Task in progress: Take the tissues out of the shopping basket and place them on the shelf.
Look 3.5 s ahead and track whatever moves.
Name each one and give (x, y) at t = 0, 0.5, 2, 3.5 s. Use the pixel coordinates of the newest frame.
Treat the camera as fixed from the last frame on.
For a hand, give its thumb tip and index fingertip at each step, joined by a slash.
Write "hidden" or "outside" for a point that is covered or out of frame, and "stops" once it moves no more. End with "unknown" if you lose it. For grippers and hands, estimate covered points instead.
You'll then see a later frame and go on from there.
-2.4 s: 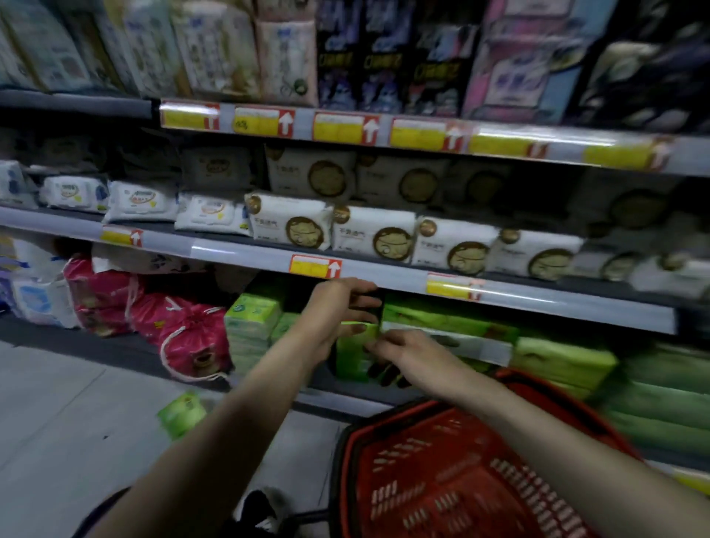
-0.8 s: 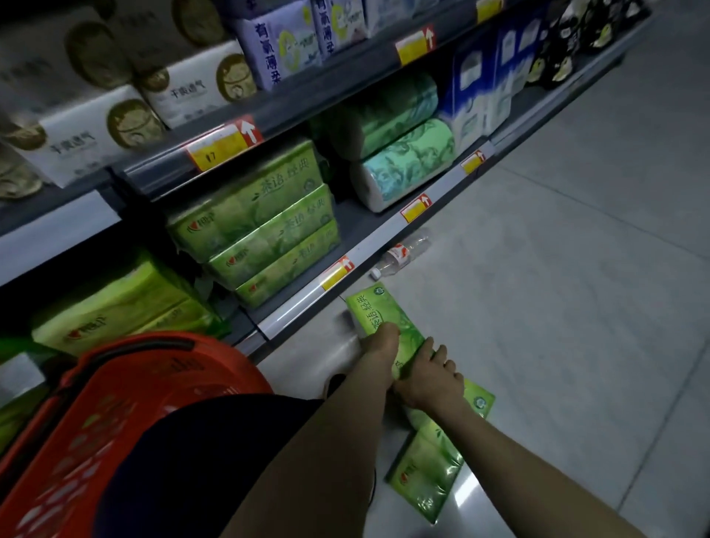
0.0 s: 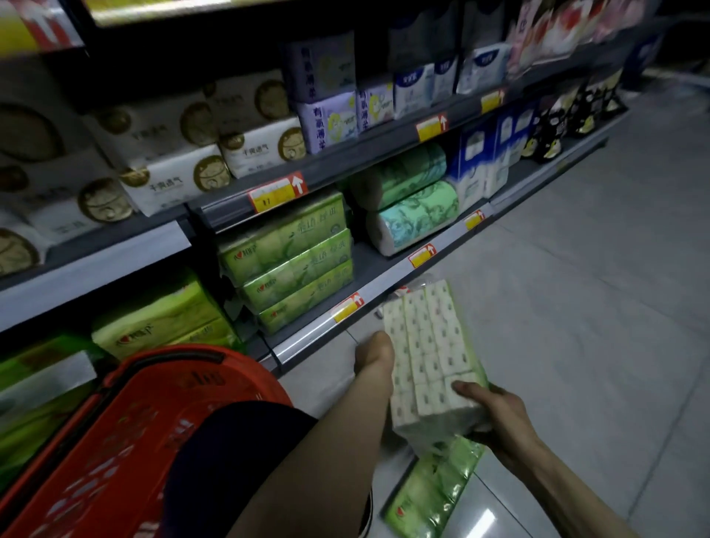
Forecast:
large green and white tissue multipack: (433, 361) (431, 256) (331, 268) (289, 238)
left hand: (384, 342)/(392, 351) (375, 245)/(350, 274) (281, 271)/(304, 292) (259, 290)/(256, 282)
right hand: (454, 390)/(458, 390) (427, 277)/(407, 266) (358, 256)/(364, 267) (311, 293)/(315, 240)

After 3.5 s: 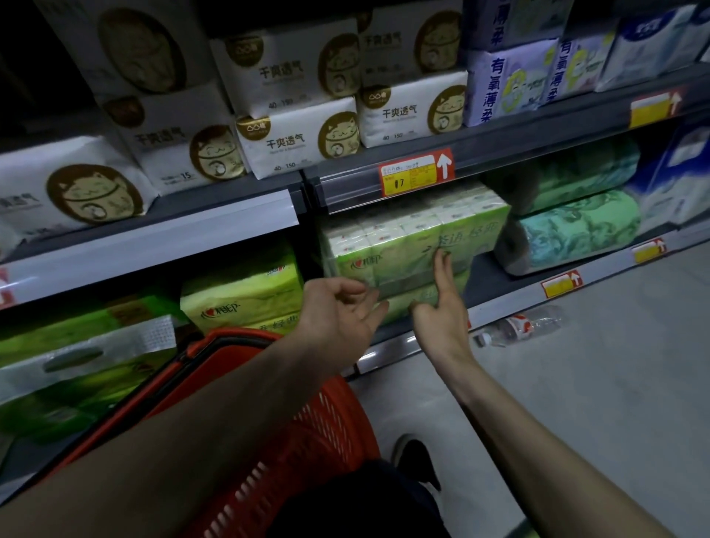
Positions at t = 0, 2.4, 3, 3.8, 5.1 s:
left hand: (363, 294)/(360, 281) outside outside outside outside
right hand: (422, 310)/(443, 243) outside outside outside outside

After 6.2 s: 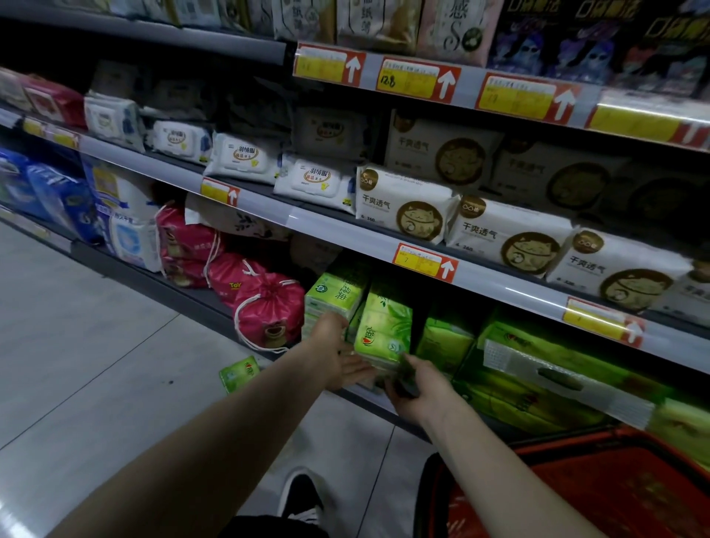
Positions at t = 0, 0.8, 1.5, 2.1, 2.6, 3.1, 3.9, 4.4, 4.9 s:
slim green pocket tissue pack: (385, 324) (377, 303) (375, 311) stops
slim green pocket tissue pack: (241, 377) (241, 377) (241, 377) (241, 377) (241, 377) (242, 399) (319, 343) (416, 349) (407, 343)
left hand: (353, 328)/(367, 351) (348, 299)/(357, 316) (319, 326)/(330, 339) (237, 378)/(246, 385) (238, 412)/(242, 433) (246, 420)/(260, 433) (300, 339)/(312, 335) (395, 333)/(386, 338) (387, 343)/(383, 362)
right hand: (393, 350)/(390, 362) (384, 319)/(385, 322) (377, 347)/(372, 349) (304, 378)/(300, 395) (271, 400)/(271, 417) (266, 426)/(279, 430) (327, 350)/(329, 355) (404, 358)/(414, 377) (403, 355)/(409, 371)

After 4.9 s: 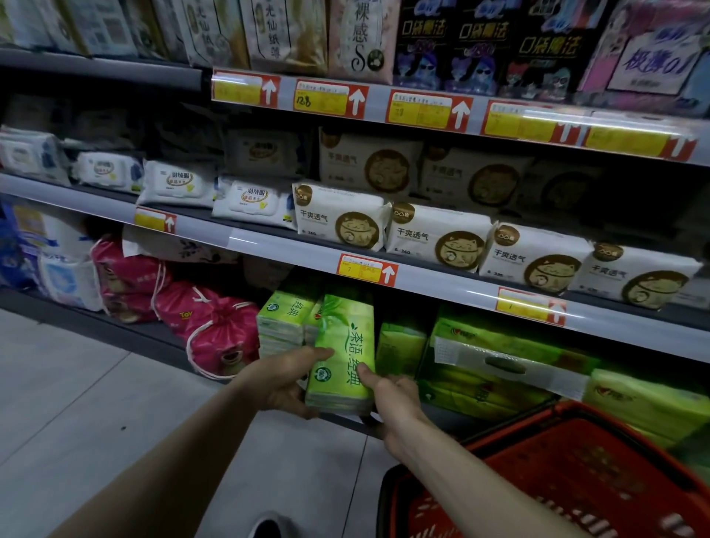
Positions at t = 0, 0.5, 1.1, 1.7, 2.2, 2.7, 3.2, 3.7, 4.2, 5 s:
slim green pocket tissue pack: (343, 351) (332, 319) (334, 308) (334, 306) stops
left hand: (335, 354)/(334, 373) (309, 325)/(298, 328) (305, 309)/(311, 311) (308, 308)/(315, 307) (272, 317)/(282, 331) (285, 325)/(297, 323) (297, 348)/(317, 348) (305, 347)/(326, 352) (303, 345)/(320, 337) (275, 330)/(284, 336)
right hand: (353, 364)/(362, 378) (331, 349)/(345, 328) (337, 323)/(357, 320) (343, 325)/(358, 319) (320, 373)/(334, 358) (316, 372)/(326, 354) (316, 366)/(334, 351) (327, 374)/(339, 360) (331, 351)/(340, 348) (328, 348)/(354, 328)

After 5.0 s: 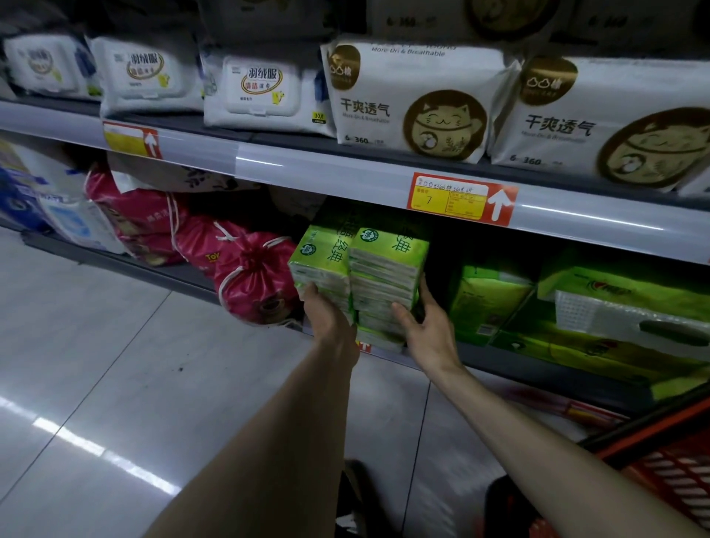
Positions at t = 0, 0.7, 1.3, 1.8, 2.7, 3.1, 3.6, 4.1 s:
left hand: (319, 285)/(331, 287) (313, 289)/(327, 280) (373, 292)/(381, 298) (650, 317)/(666, 328) (655, 345)/(641, 297) outside outside outside
right hand: (391, 303)/(422, 271) (378, 327)/(388, 313) (448, 344)/(443, 341) outside outside outside outside outside

